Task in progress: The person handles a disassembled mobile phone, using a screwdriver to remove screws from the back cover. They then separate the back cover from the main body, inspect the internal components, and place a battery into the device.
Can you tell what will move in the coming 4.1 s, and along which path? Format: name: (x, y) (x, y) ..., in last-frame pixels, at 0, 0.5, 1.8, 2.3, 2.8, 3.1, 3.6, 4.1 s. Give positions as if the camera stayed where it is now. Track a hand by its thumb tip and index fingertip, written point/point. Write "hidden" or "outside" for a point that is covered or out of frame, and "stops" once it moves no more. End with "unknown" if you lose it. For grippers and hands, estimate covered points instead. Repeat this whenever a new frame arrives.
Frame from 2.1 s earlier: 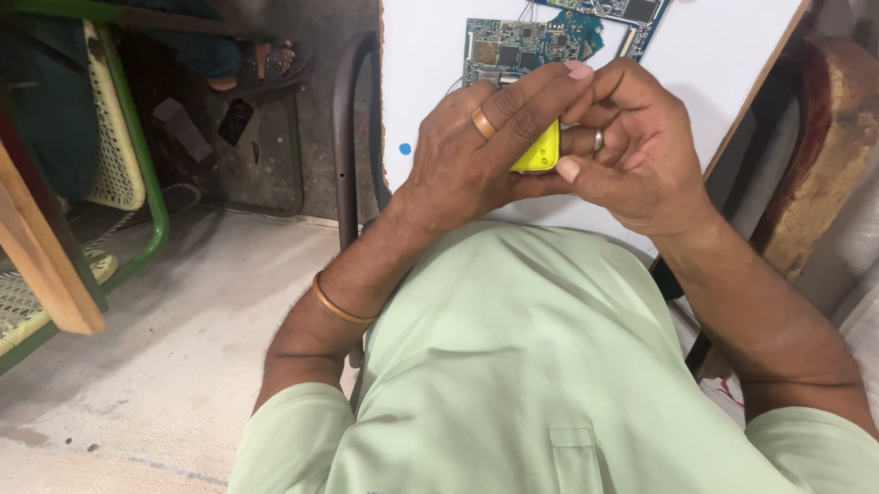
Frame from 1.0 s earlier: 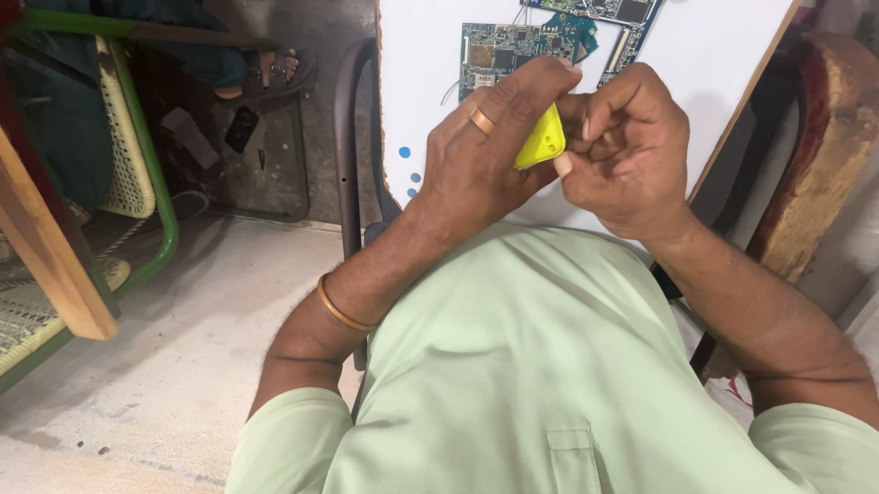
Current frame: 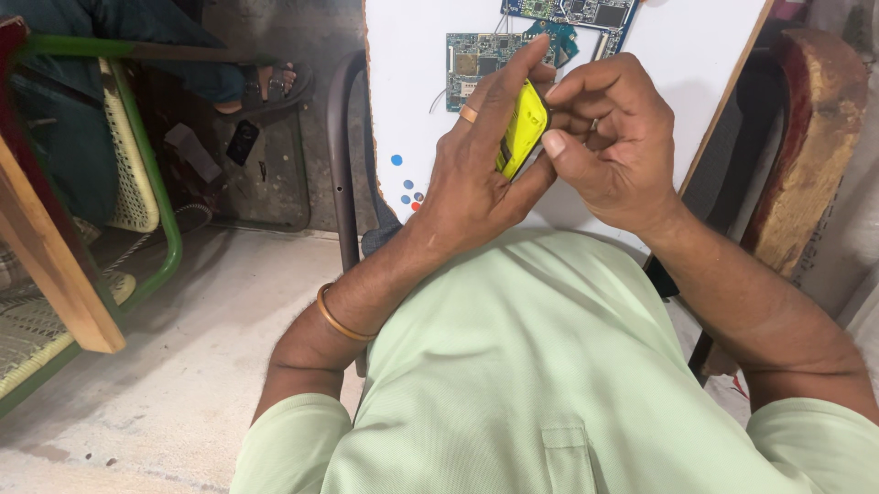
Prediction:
yellow and black mobile phone: (523, 130) (525, 132) (522, 158) (522, 147) (522, 145) (519, 149) (513, 154) (516, 144)
left hand: (556, 146)/(532, 49) (553, 143)/(537, 59) (562, 173)/(554, 84) (564, 174)/(548, 70) (561, 181)/(536, 66) (559, 188)/(533, 87) (550, 196)/(538, 90) (558, 216)/(537, 81)
right hand: (552, 132)/(566, 100) (560, 136)/(568, 101) (552, 150)/(562, 126) (560, 146)/(541, 121) (560, 140)/(541, 108) (559, 144)/(540, 113) (547, 162)/(531, 116) (552, 147)/(534, 94)

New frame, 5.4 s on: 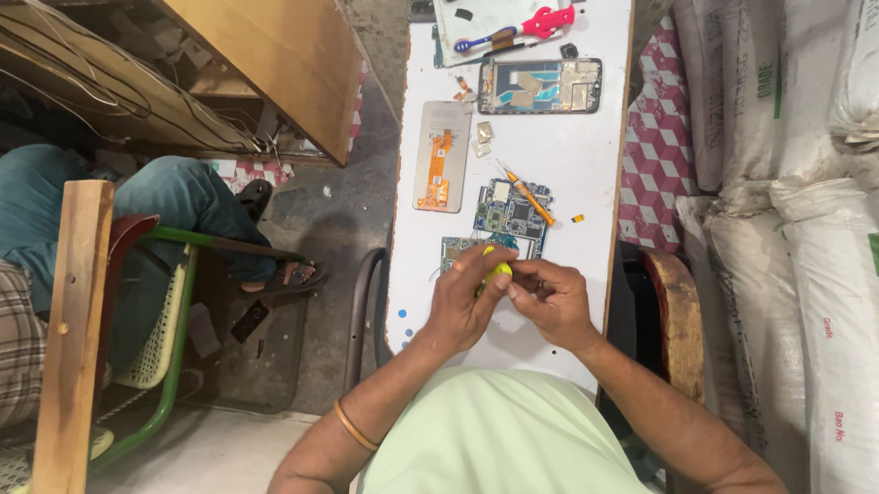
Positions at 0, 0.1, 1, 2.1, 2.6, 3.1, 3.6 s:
yellow and black mobile phone: (494, 270) (492, 271) (484, 299) (487, 330) (474, 329) (469, 341) (477, 345)
left hand: (507, 274)/(511, 250) (506, 274)/(508, 241) (484, 301)/(499, 270) (495, 314)/(511, 300) (475, 292)/(498, 291) (482, 302)/(500, 295) (487, 310)/(509, 308)
right hand: (509, 290)/(507, 267) (510, 284)/(507, 261) (488, 312)/(500, 292) (488, 348)/(507, 303) (483, 336)/(505, 296) (482, 342)/(496, 297) (485, 354)/(506, 311)

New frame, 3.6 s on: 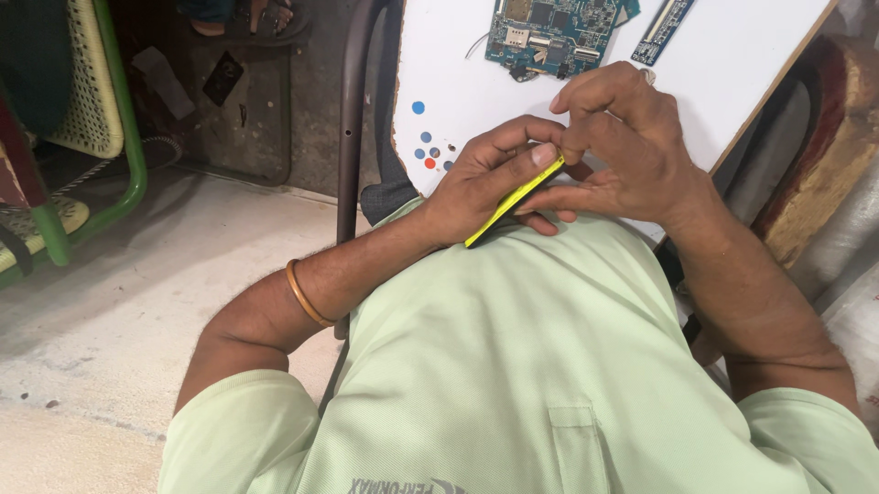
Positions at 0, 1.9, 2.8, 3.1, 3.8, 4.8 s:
yellow and black mobile phone: (515, 200) (522, 140) (538, 144) (538, 144) (533, 150) (532, 137)
orange screwdriver: hidden hidden (746, 102) (743, 100) (695, 156) (713, 120)
left hand: (543, 150)/(574, 144) (490, 216)/(552, 89) (495, 182)/(570, 99) (494, 179)/(569, 101) (519, 186)/(569, 117) (535, 183)/(544, 65)
right hand: (524, 213)/(572, 154) outside (665, 128)/(676, 110) (664, 129)/(677, 105) (607, 140)/(615, 134) (625, 122)/(621, 108)

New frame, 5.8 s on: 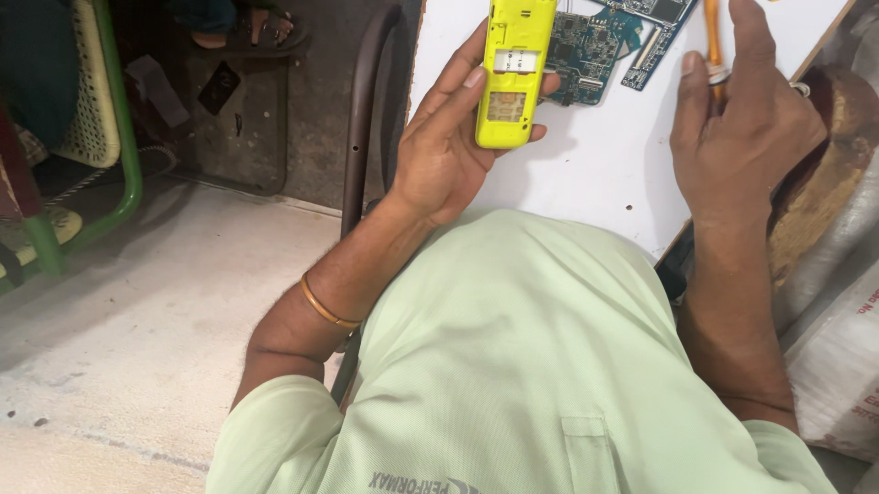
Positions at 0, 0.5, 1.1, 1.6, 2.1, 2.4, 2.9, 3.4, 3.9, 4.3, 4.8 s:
yellow and black mobile phone: (515, 62) (525, 63) (538, 72) (530, 91) (538, 97) (548, 101) (516, 107) (522, 93) (583, 112) (601, 136) (595, 145)
orange screwdriver: (713, 45) (668, 51) (666, 38) (682, 58) (688, 87) (652, 131) (677, 103) (591, 140) (601, 187) stops
left hand: (473, 77)/(498, 18) (483, 75)/(511, 15) (505, 92)/(523, 23) (526, 122)/(540, 46) (532, 125)/(544, 49) (546, 136)/(519, 13) (509, 79)/(527, 23) (487, 59)/(530, 14) (593, 145)/(600, 73) (608, 165)/(620, 95) (606, 163)/(622, 98)
right hand: (706, 63)/(746, 10) (662, 69)/(692, 21) (628, 92)/(683, 44) (640, 91)/(665, 70) (667, 87)/(680, 76) (675, 89)/(674, 80) (705, 105)/(698, 78) (592, 165)/(595, 146) (588, 159)/(629, 129) (590, 179)/(644, 151) (591, 178)/(639, 145)

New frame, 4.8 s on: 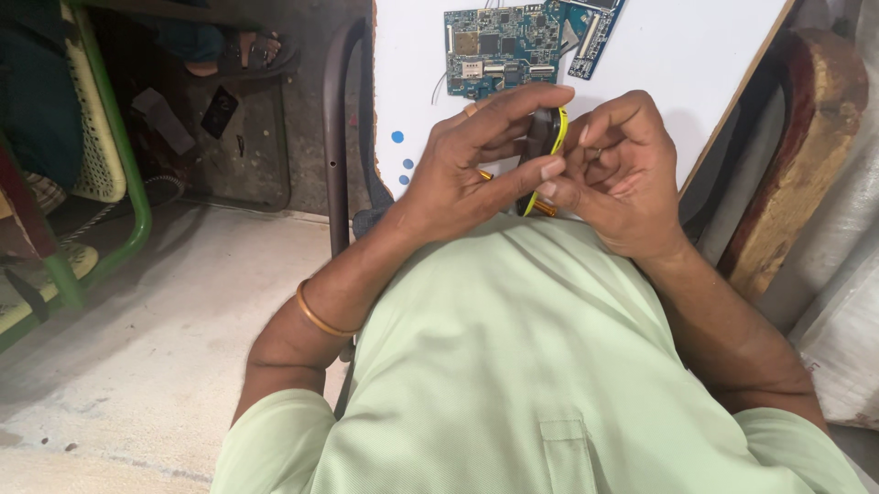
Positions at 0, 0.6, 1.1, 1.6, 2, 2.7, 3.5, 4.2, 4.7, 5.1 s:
yellow and black mobile phone: (544, 148) (524, 173) (514, 179) (526, 164) (539, 128) (536, 155) (534, 157) (546, 157) (543, 162) (533, 187)
left hand: (556, 165)/(560, 101) (518, 200)/(533, 124) (490, 154)/(506, 123) (514, 190)/(517, 152) (529, 188)/(524, 165) (532, 209)/(528, 188) (534, 214)/(525, 194) (542, 219)/(534, 194) (541, 218)/(535, 199) (533, 256)/(550, 113)
right hand: (547, 180)/(590, 143) (531, 205)/(557, 167) (526, 211)/(553, 169) (538, 196)/(558, 156) (553, 167)/(588, 65) (542, 195)/(551, 112) (544, 193)/(549, 107) (548, 198)/(569, 83) (544, 204)/(558, 92) (548, 205)/(541, 98)

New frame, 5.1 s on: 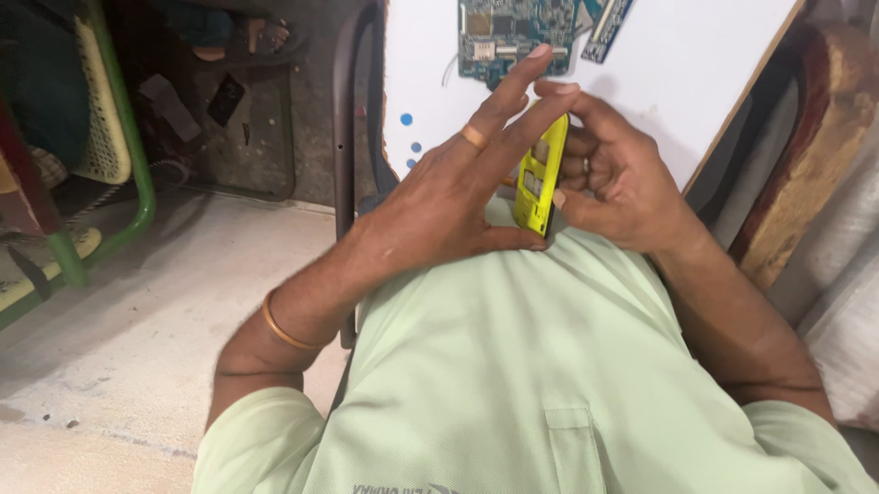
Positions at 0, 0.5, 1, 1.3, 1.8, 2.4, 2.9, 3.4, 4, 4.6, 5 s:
yellow and black mobile phone: (541, 176) (521, 182) (520, 173) (531, 179) (542, 184) (541, 183) (541, 186) (556, 189) (537, 162) (538, 142) (544, 138)
left hand: (539, 245)/(561, 98) (537, 203)/(541, 120) (535, 211)/(539, 118) (541, 232)/(555, 127) (552, 234)/(573, 145) (552, 230)/(575, 138) (547, 229)/(574, 142) (551, 214)/(578, 148) (561, 228)/(545, 77) (551, 223)/(516, 66) (556, 210)/(519, 62)
right hand: (555, 195)/(552, 87) (546, 235)/(518, 122) (548, 222)/(536, 95) (547, 207)/(553, 98) (563, 199)/(554, 120) (554, 211)/(552, 124) (553, 217)/(551, 127) (558, 211)/(563, 133) (580, 198)/(591, 88) (621, 179)/(608, 175) (547, 211)/(601, 80)

